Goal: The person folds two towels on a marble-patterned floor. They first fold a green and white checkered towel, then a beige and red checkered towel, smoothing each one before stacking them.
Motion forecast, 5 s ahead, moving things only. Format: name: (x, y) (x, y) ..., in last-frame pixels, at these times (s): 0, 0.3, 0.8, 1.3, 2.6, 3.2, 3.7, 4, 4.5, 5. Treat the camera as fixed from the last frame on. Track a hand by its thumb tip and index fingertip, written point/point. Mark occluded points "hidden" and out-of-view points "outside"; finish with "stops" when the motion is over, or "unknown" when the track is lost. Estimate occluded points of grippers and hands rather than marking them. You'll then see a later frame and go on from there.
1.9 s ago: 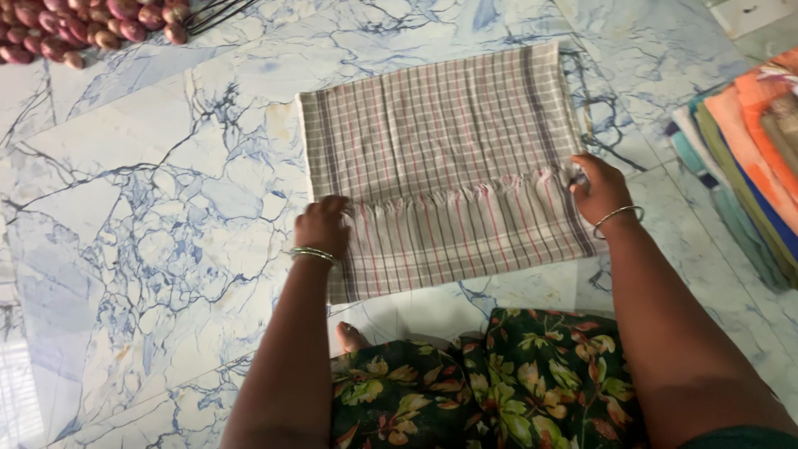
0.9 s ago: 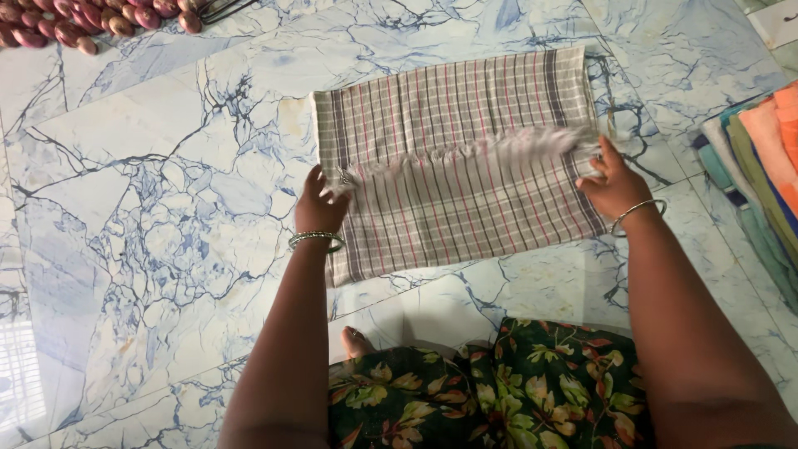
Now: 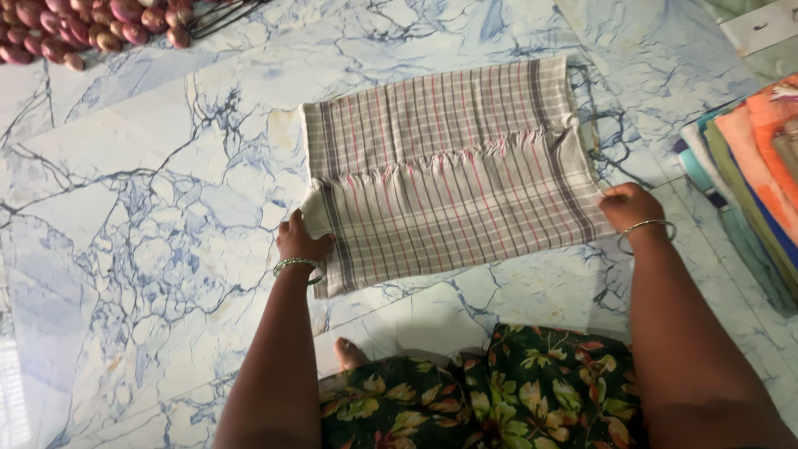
beige and red checkered towel: (449, 178) (449, 175) (464, 180) (465, 181) (477, 189) stops
left hand: (334, 240)/(296, 208) (330, 239)/(296, 208) (335, 236)/(316, 232) (328, 215)/(308, 194) (401, 304)/(376, 214) (404, 300)/(379, 212) (402, 302)/(380, 213) (397, 297)/(381, 212) (396, 300)/(379, 213) (355, 227)/(329, 191)
right hand: (600, 199)/(609, 194) (588, 208)/(603, 198) (597, 203)/(614, 208) (578, 185)/(591, 161) (581, 215)/(610, 189) (465, 211)/(468, 182) (528, 182)/(560, 151) (397, 271)/(395, 234) (563, 231)/(588, 202) (567, 234)/(591, 205)

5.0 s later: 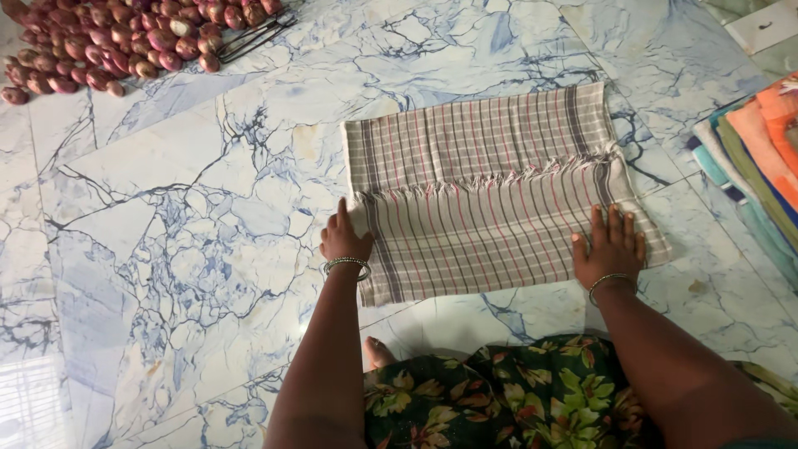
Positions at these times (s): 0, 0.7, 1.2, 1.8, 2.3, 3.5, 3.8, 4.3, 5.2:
left hand: (368, 236)/(343, 202) (366, 231)/(373, 209) (368, 240)/(345, 205) (406, 244)/(389, 210) (480, 261)/(470, 220) (414, 242)/(388, 213) stops
right hand: (578, 236)/(599, 206) (578, 237)/(599, 207) (578, 235)/(599, 206) (578, 235)/(599, 206) (578, 233)/(599, 204) (568, 215)/(603, 192) (412, 270)/(405, 236) (593, 200)/(614, 171) (586, 225)/(604, 194)

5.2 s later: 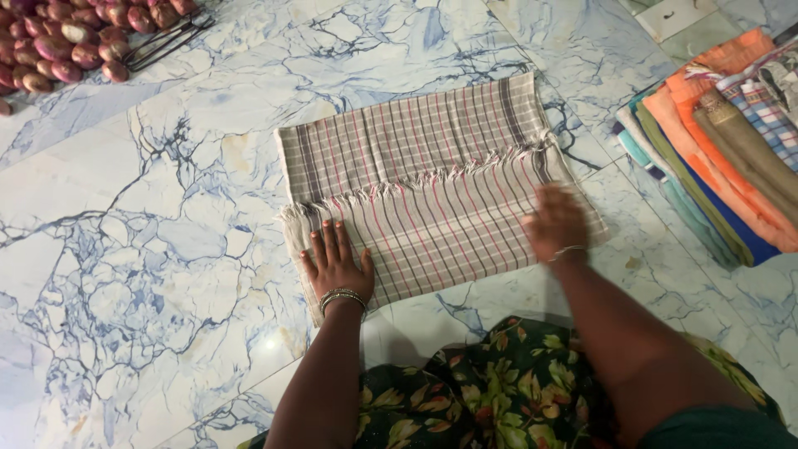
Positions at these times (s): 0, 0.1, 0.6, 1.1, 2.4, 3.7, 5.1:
beige and red checkered towel: (430, 195) (430, 195) (430, 195) (430, 195) (440, 201) (463, 240) (458, 242)
left hand: (365, 251)/(336, 221) (366, 250)/(337, 220) (364, 252)/(333, 221) (363, 252)/(333, 223) (364, 336)/(365, 309) (358, 337)/(367, 324) (407, 306)/(367, 240)
right hand: (528, 216)/(541, 185) (546, 206)/(565, 178) (399, 265)/(389, 230) (533, 197)/(552, 170) (595, 263)/(587, 249) (646, 262)/(641, 253) (473, 243)/(463, 214)

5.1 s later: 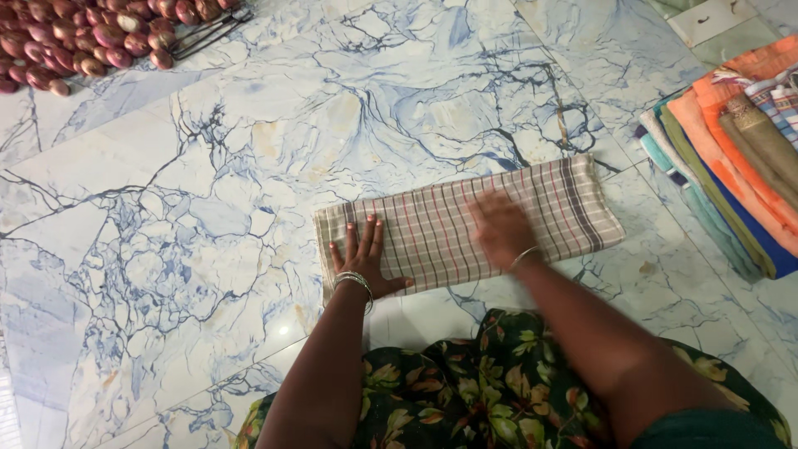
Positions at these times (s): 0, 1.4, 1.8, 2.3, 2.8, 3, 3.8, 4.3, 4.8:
left hand: (412, 287)/(379, 221) (411, 287)/(376, 220) (410, 287)/(376, 220) (409, 288)/(376, 219) (401, 253)/(377, 215) (400, 252)/(379, 220) (352, 237)/(326, 216) (424, 235)/(409, 201) (363, 230)/(349, 202)
right hand: (483, 233)/(475, 204) (505, 211)/(521, 189) (431, 238)/(423, 215) (514, 198)/(534, 166) (514, 226)/(533, 195) (517, 235)/(533, 206) stops

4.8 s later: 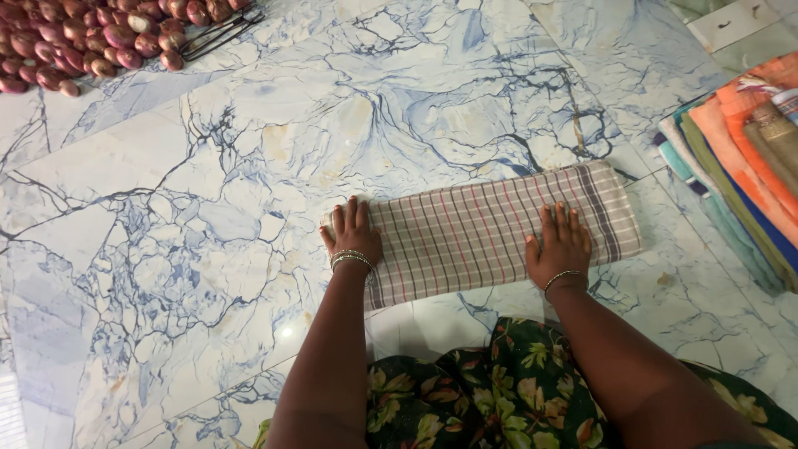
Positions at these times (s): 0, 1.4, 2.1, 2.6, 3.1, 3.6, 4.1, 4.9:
beige and red checkered towel: (484, 236) (479, 175) (466, 232) stops
left hand: (376, 231)/(361, 202) (314, 221)/(318, 209) (352, 279)/(335, 272) (425, 273)/(408, 234) (350, 247)/(321, 220) (365, 229)/(342, 201) (394, 242)/(373, 212) (377, 239)/(360, 207)
right hand: (533, 237)/(548, 207) (631, 178)/(632, 164) (593, 229)/(597, 213) (452, 259)/(450, 233) (552, 217)/(569, 191) (553, 220)/(570, 194) (555, 221)/(572, 195) (409, 236)/(407, 205)

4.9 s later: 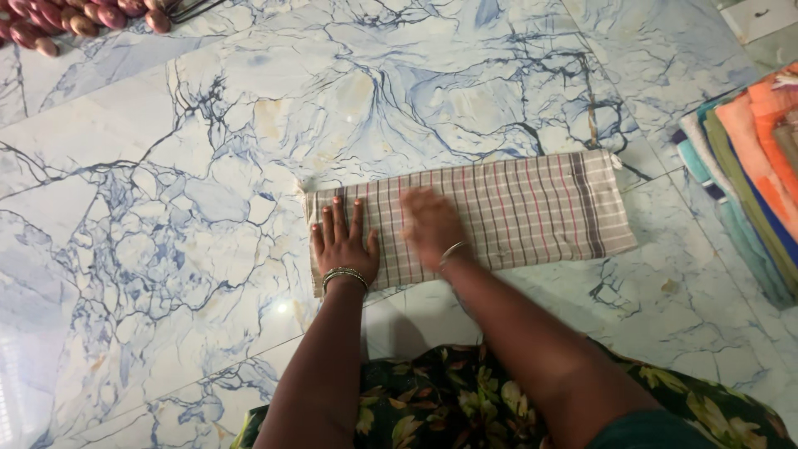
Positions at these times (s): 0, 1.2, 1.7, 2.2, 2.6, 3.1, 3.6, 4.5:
beige and red checkered towel: (468, 221) (468, 221) (468, 221) (468, 221) (468, 221) (469, 220) (477, 219) (518, 209)
right hand: (407, 229)/(406, 197) (498, 195)/(513, 160) (426, 231)/(427, 195) (512, 228)/(524, 193) (477, 241)/(489, 205) (406, 286)/(410, 245) (408, 273)/(418, 235) (505, 225)/(500, 192)

